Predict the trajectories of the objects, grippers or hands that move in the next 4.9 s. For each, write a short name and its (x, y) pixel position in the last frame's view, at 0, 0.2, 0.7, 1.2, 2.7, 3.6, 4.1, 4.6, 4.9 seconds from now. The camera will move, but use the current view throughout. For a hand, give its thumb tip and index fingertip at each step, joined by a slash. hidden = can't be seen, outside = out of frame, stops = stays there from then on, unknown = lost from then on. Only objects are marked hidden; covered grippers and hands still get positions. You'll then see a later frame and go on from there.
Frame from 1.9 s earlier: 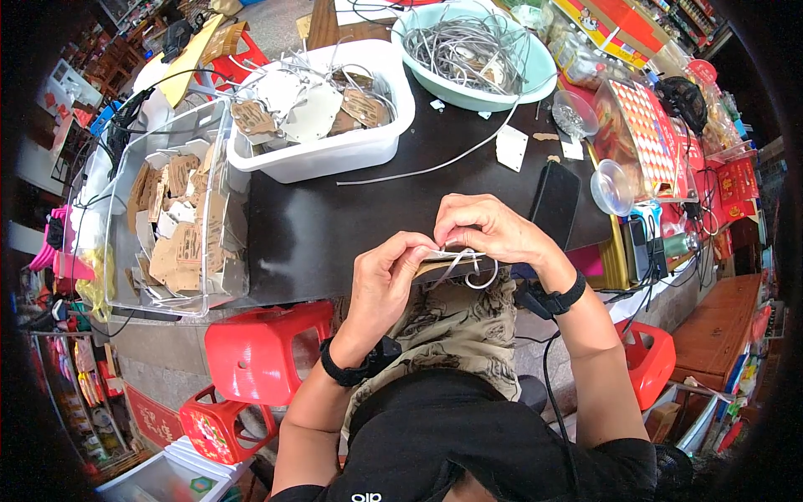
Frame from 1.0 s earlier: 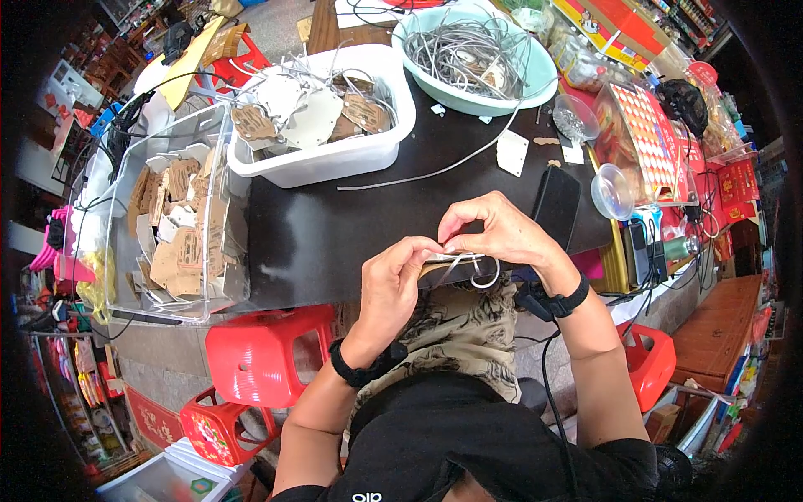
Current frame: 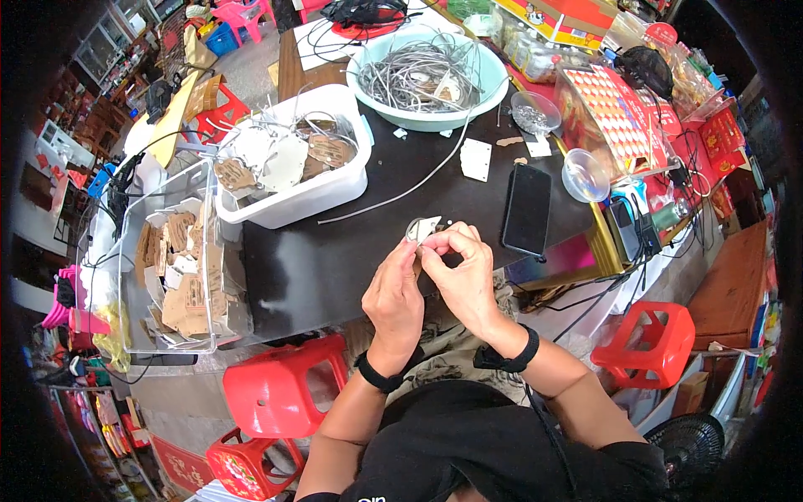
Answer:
white and brown cardboard piece with holes: (424, 231) (426, 230) (403, 243) (438, 267) (415, 255) (407, 244) (417, 244) (413, 237) (410, 237)
grey cord: (414, 230) (414, 229) (430, 243) (460, 280) (440, 248) (437, 236) (420, 245) (441, 228) (446, 225)
left hand: (408, 255)/(409, 244) (412, 256)/(412, 244) (376, 256)/(381, 247) (403, 279)/(412, 280) (386, 271)/(395, 267) (378, 263)/(386, 257) (390, 266)/(398, 255) (389, 257)/(390, 245) (391, 256)/(390, 244)
right hand: (422, 253)/(427, 252) (426, 255)/(431, 254) (443, 332)/(437, 323) (447, 236)/(433, 248) (467, 235)/(460, 236) (458, 251)/(452, 243) (438, 240)/(442, 234) (416, 276)/(422, 275) (412, 299)/(421, 296)

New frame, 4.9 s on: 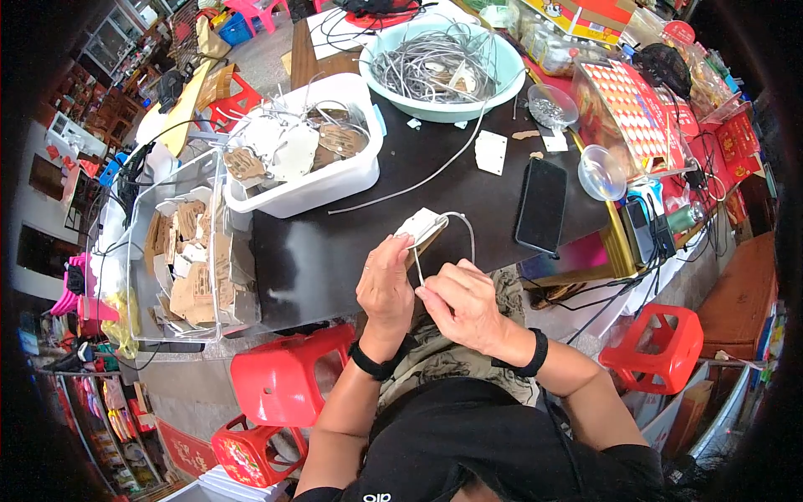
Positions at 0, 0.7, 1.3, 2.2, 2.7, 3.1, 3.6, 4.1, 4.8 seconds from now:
white and brown cardboard piece with holes: (420, 230) (420, 234) (434, 254) (433, 255) (425, 255) (427, 254) (424, 239) stops
grey cord: (458, 218) (425, 203) (456, 207) (482, 211) (445, 217) (449, 224) stops
left hand: (401, 248)/(400, 236) (393, 255)/(397, 245) (404, 261)/(411, 254) (408, 256)/(412, 258) (403, 252)/(419, 248) (422, 263)/(421, 250) (413, 258)/(411, 249) (416, 256)/(413, 250) (416, 256)/(409, 256)
right hand: (421, 293)/(430, 290) (450, 176)/(436, 166) (486, 141)/(488, 97) (527, 142)/(510, 143) (439, 252)/(436, 239) (445, 252)/(448, 245) (440, 267)/(436, 254) (440, 260)/(447, 257) (435, 258)/(444, 259)

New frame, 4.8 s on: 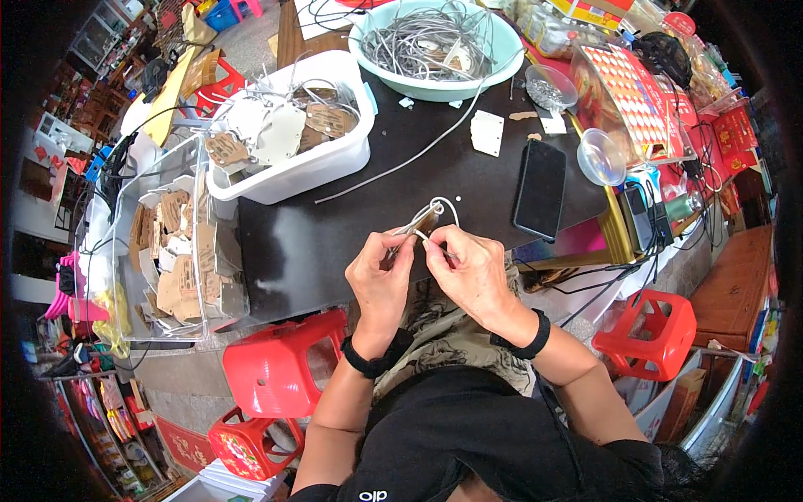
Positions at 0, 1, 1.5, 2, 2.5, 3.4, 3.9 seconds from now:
white and brown cardboard piece with holes: (422, 223) (429, 217) (432, 221) (395, 233) (404, 237) (354, 215) (345, 220)
grey cord: (447, 205) (437, 199) (446, 196) (435, 250) (433, 262) (421, 245) (402, 240)
left hand: (410, 241)/(403, 241) (420, 254)/(426, 239) (422, 262)/(415, 238) (389, 238)/(395, 235) (398, 241)/(403, 236) (347, 218)/(351, 212) (340, 229)/(333, 223)
right hand: (431, 244)/(440, 245) (444, 228)/(437, 223) (436, 239)/(434, 238) (469, 252)/(469, 253) (431, 228)/(428, 231) (484, 233)/(472, 223) (438, 249)/(436, 258)

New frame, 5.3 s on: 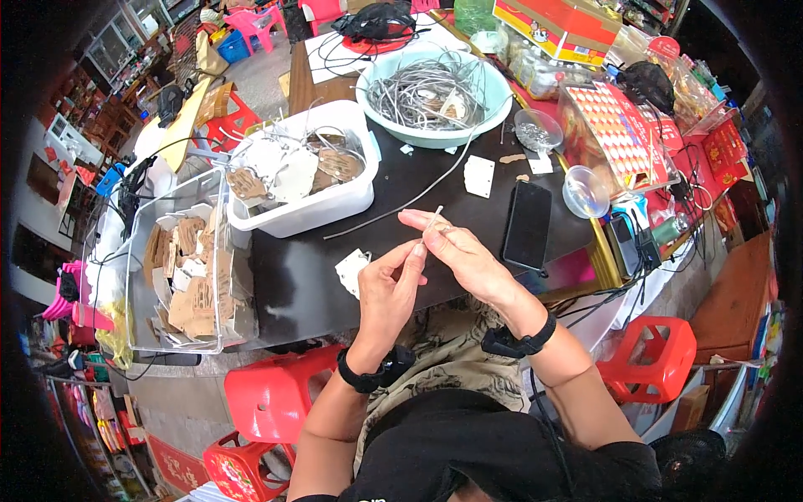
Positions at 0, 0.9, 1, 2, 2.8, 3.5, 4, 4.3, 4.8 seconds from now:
white and brown cardboard piece with holes: (354, 270) (415, 268) (426, 264) (455, 295) (444, 291) (412, 278) (409, 282) (393, 278) (389, 268)
grey cord: (424, 233) (453, 265) (457, 271) (493, 311) (462, 276) (462, 292) (463, 290) (453, 267) (447, 287)
left hand: (422, 249)/(425, 240) (419, 282)/(417, 269) (423, 282)/(417, 259) (444, 285)/(446, 276) (435, 281)/(435, 274) (400, 268)/(398, 262) (396, 272)/(395, 267) (380, 268)/(381, 262) (374, 255)/(377, 248)
right hand: (429, 230)/(404, 222) (534, 213)/(499, 249) (540, 217)/(506, 255) (543, 244)/(522, 270) (457, 285)/(465, 284) (501, 238)/(489, 246) (515, 229)/(504, 246) (539, 221)/(525, 234) (574, 284)/(558, 293)

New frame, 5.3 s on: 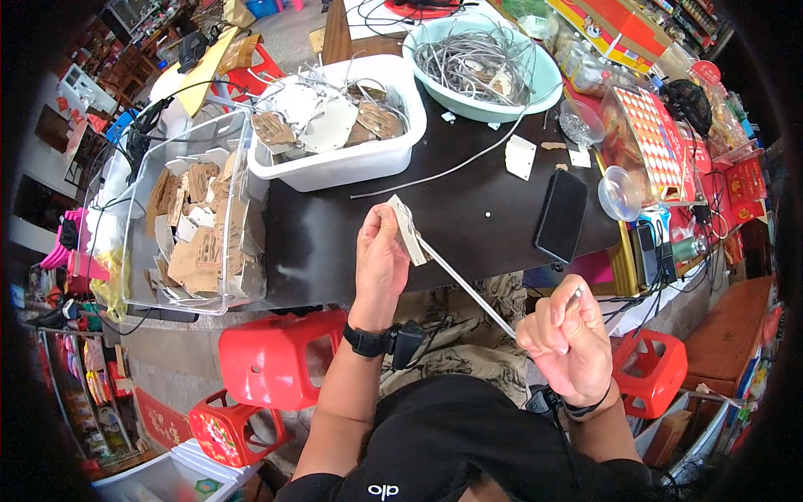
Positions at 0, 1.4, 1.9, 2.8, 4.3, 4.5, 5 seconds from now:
white and brown cardboard piece with holes: (406, 230) (406, 493) (485, 244) (441, 250) (391, 232) (394, 235) (411, 232)
grey cord: (467, 289) (469, 425) (528, 272) (514, 289) (475, 243) (476, 249) (493, 228)
left hand: (386, 205)/(394, 210) (271, 180)/(281, 186) (445, 258)/(456, 238) (421, 233)/(430, 221) (381, 224)/(382, 206) (389, 224)/(381, 203) (426, 244)/(420, 226)

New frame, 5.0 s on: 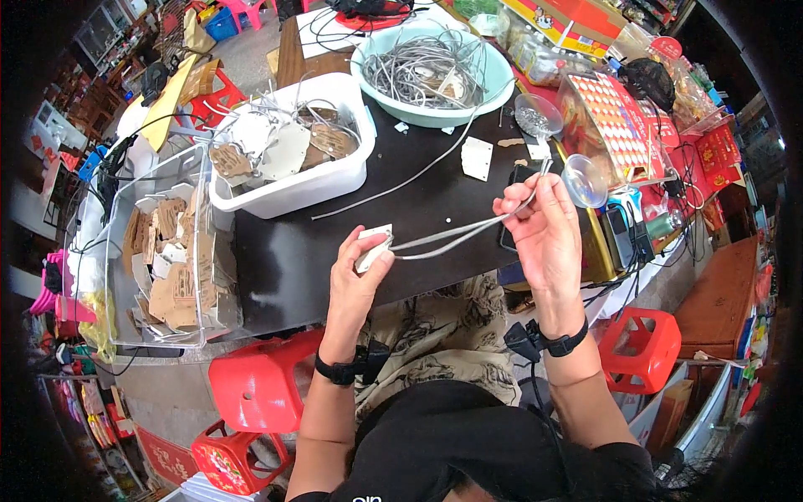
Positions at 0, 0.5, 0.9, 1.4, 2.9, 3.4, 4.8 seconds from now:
white and brown cardboard piece with holes: (374, 247) (397, 266) (432, 280) (409, 260) (389, 253) (394, 249) (416, 236)
grey cord: (452, 235) (469, 226) (489, 223) (472, 207) (438, 224) (454, 291) (439, 241)
left hand: (389, 257)/(383, 240) (367, 248)/(396, 256) (422, 274)/(438, 270) (380, 248)/(407, 252) (393, 260)/(369, 232) (401, 269)/(392, 240) (404, 266)/(402, 245)
right hand: (550, 181)/(535, 186) (558, 164)/(545, 166) (544, 135)/(533, 138) (529, 131)/(515, 135) (459, 253)/(460, 251) (495, 228)/(490, 220) (421, 264)/(419, 262)

